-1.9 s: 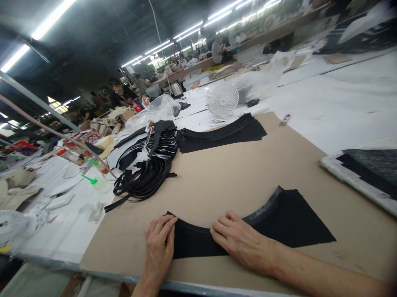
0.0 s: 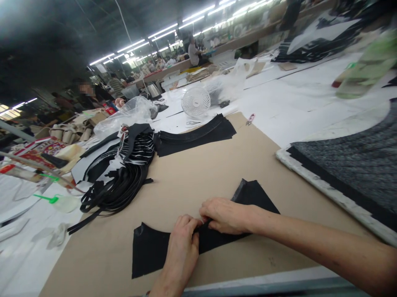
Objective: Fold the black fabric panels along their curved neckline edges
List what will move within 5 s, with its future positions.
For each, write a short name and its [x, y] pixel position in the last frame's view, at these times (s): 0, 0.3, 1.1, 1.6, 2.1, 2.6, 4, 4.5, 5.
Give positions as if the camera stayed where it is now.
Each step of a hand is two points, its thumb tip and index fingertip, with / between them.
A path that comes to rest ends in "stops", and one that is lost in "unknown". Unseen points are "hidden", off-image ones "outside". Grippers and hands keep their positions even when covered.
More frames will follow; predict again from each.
black fabric panel with curved neckline: [206, 236] [207, 236] [209, 237] [211, 237] [212, 234] [214, 234] [216, 234] [213, 233] [212, 233]
left hand: [192, 234]/[204, 229] [196, 235]/[207, 227] [198, 241]/[210, 224] [208, 231]/[215, 221] [219, 222]/[231, 214] [224, 230]/[231, 214] [232, 215]/[235, 206] [235, 216]/[244, 207] [239, 212]/[245, 201]
right hand: [211, 224]/[208, 226] [212, 225]/[212, 229] [224, 222]/[227, 225] [231, 219]/[230, 215] [236, 211]/[232, 212] [241, 210]/[239, 213] [248, 209]/[245, 201] [254, 202]/[254, 205] [257, 200]/[247, 195]

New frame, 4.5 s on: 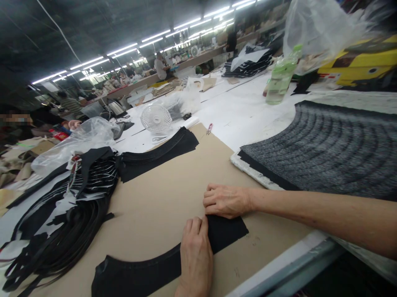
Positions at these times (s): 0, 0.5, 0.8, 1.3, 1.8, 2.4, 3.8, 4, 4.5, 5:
black fabric panel with curved neckline: [177, 262] [174, 263] [177, 262] [177, 261] [178, 258] [181, 255] [183, 253] [182, 253] [182, 254] [179, 258]
left hand: [199, 233]/[208, 220] [201, 228]/[207, 213] [203, 220]/[212, 209] [205, 226]/[212, 209] [206, 225]/[211, 206] [208, 225]/[212, 205] [208, 220]/[213, 202] [208, 220]/[212, 202] [207, 221]/[212, 202] [205, 222]/[210, 205]
right hand: [213, 214]/[214, 216] [215, 211]/[206, 208] [215, 208]/[214, 207] [217, 206]/[215, 207] [218, 204]/[215, 204] [222, 202]/[218, 205] [227, 202]/[214, 201] [227, 201]/[213, 198] [231, 197]/[215, 194] [238, 200]/[216, 194]

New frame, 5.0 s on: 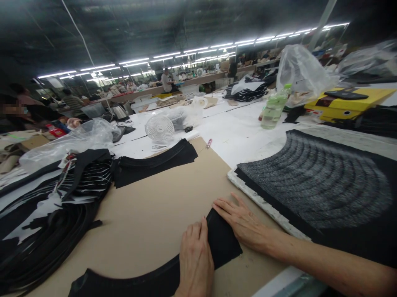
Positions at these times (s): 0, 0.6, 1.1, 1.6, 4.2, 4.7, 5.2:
black fabric panel with curved neckline: [169, 277] [164, 283] [157, 288] [161, 284] hidden hidden [157, 209]
left hand: [199, 238]/[205, 220] [194, 241]/[201, 227] [179, 269]/[189, 250] [158, 285]/[164, 261] unknown
right hand: [233, 217]/[212, 209] [228, 229]/[205, 221] [215, 248]/[195, 240] [209, 251]/[186, 245] unknown

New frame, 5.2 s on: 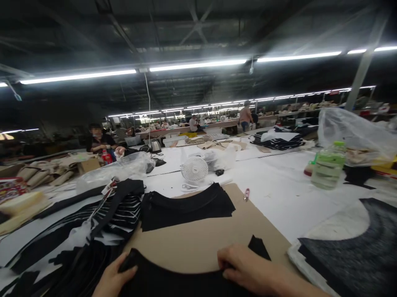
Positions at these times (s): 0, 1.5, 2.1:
black fabric panel with curved neckline: [189, 285] [199, 206] [199, 206]
left hand: [138, 259]/[138, 255] outside outside
right hand: [226, 275]/[223, 272] outside unknown

